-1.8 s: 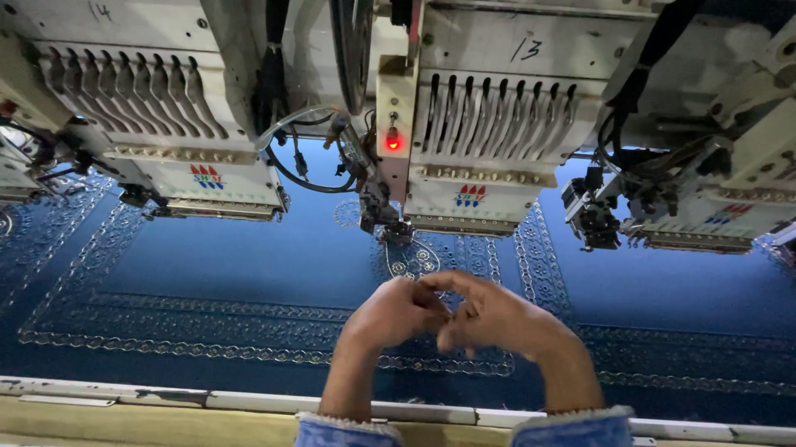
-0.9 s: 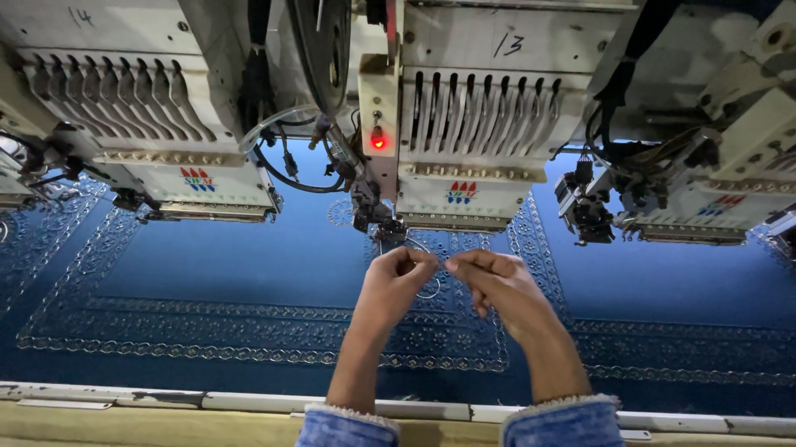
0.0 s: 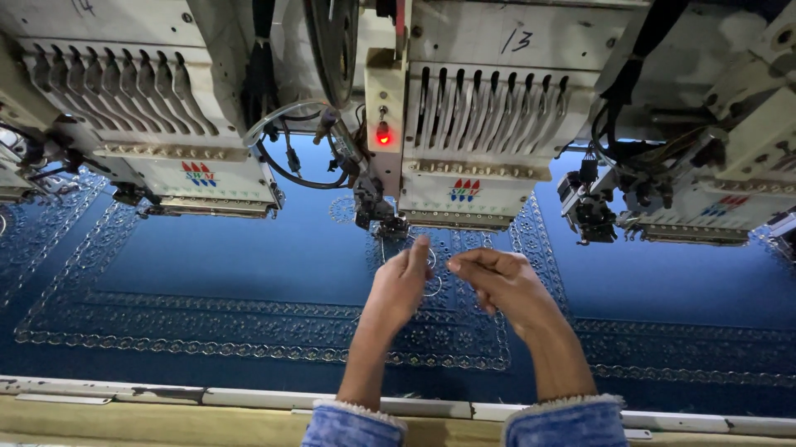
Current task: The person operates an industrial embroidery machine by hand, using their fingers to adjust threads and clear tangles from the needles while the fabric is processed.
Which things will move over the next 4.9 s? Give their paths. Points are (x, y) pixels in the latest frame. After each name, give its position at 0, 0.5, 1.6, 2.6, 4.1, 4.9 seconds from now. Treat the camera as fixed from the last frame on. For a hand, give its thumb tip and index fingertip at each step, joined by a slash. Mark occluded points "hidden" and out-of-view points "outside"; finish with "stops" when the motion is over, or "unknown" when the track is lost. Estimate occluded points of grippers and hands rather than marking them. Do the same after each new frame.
thin embroidery thread: (445, 263) (446, 265) (434, 249) (439, 243) stops
left hand: (425, 236)/(436, 281) (438, 262)/(441, 267) (417, 262)/(424, 250) (430, 267)/(430, 237) stops
right hand: (456, 269)/(450, 266) (454, 271)/(447, 265) (437, 249)/(445, 245) (442, 250)/(447, 243) (446, 244)/(453, 237) (446, 246)/(451, 236)

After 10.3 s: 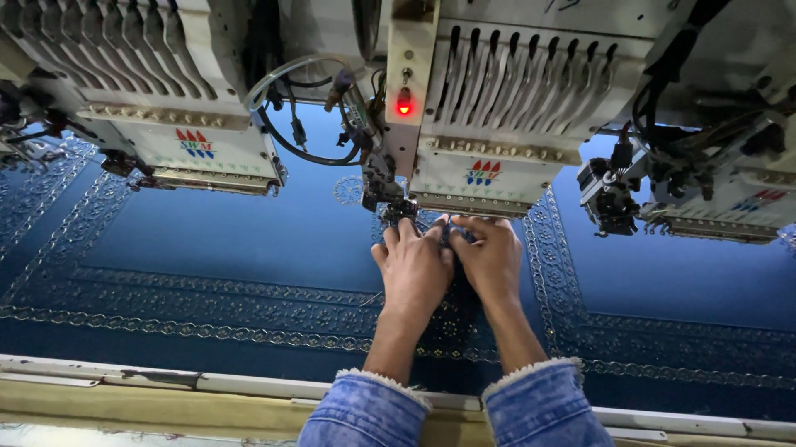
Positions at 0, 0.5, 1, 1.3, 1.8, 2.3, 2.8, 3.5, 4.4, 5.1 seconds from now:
thin embroidery thread: (448, 223) (439, 218) (445, 219) (438, 219) (439, 223) (418, 229) (446, 251) (421, 233) (429, 222) (460, 233)
left hand: (445, 255)/(440, 227) (432, 240)/(433, 222) (445, 228)/(438, 229) (447, 228)/(441, 232) (416, 222)/(414, 218) (395, 235)/(400, 228) (444, 240)/(430, 222) (364, 227)/(365, 226) (422, 235)/(416, 239) (432, 241)/(430, 240)
right hand: (452, 237)/(455, 223) (457, 242)/(450, 220) (466, 237)/(457, 216) (470, 243)/(453, 219) (478, 236)/(458, 233) (438, 227)/(434, 230) (464, 262)/(459, 270) (450, 240)/(440, 244) (445, 207)/(438, 215) (500, 223)/(525, 223)

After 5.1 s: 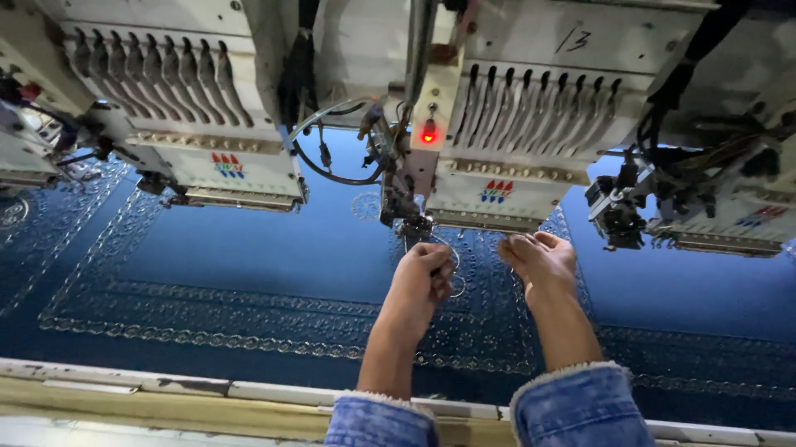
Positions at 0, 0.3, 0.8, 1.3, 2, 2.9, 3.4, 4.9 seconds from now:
thin embroidery thread: (473, 246) (487, 269) (498, 274) (513, 274) outside hidden hidden hidden
left hand: (448, 254)/(446, 253) (468, 264)/(472, 266) (494, 306)/(505, 302) (501, 293)/(515, 293) outside unknown
right hand: (510, 236)/(534, 236) (506, 270)/(527, 259) (522, 247)/(501, 239) (508, 225)/(508, 231) outside unknown

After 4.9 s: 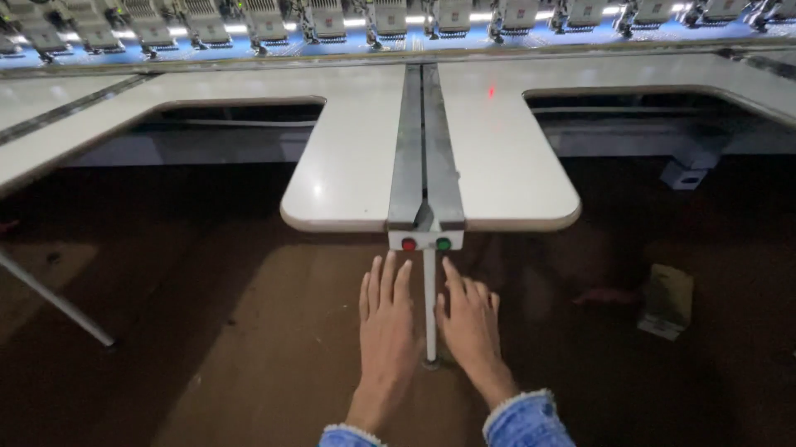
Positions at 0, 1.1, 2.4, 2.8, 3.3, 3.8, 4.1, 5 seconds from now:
left hand: (420, 305)/(406, 263) (467, 222)/(455, 185) (525, 111)/(518, 94) (539, 77)/(539, 66) (536, 50)/(537, 49) (518, 74)/(518, 74) (513, 77)/(514, 77) (508, 86)/(509, 88)
right hand: (441, 299)/(445, 262) (481, 232)/(483, 204) (538, 123)/(542, 108) (546, 96)/(551, 83) (551, 62)/(550, 56) (524, 72)/(523, 73) stops

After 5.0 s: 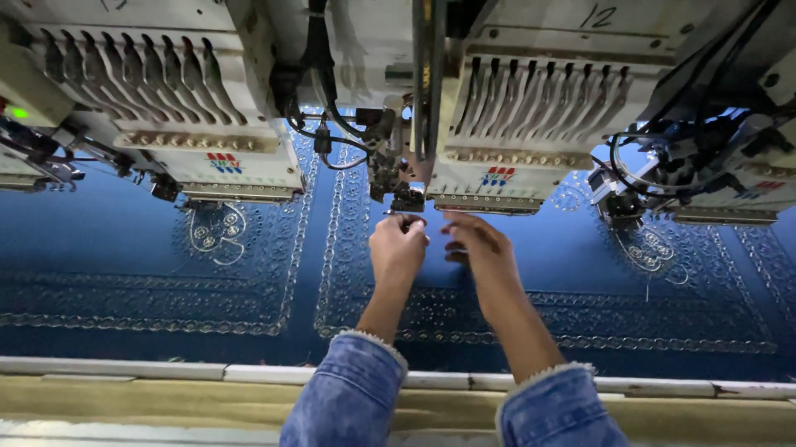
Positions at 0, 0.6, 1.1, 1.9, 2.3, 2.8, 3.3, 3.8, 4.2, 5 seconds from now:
thin embroidery thread: (430, 220) (424, 222) (406, 237) (412, 221) (397, 231) (401, 247) (417, 253) (392, 262) (413, 253) (404, 202)
left hand: (417, 227)/(423, 225) (405, 229)/(415, 227) (364, 266)/(376, 262) (381, 230)/(386, 227) (363, 236)/(367, 236) (372, 266)/(381, 268) (400, 244)/(411, 250) (364, 287)/(371, 294) (401, 243)/(417, 234) (341, 254)/(353, 260)
right hand: (454, 231)/(445, 215) (450, 233)/(445, 213) (436, 214)/(440, 213) (434, 225)/(437, 219) (426, 213)/(426, 222) (427, 233)/(428, 229) (433, 279)/(422, 274) (415, 248)/(410, 259) (418, 292)/(408, 291) (479, 151)/(475, 165)

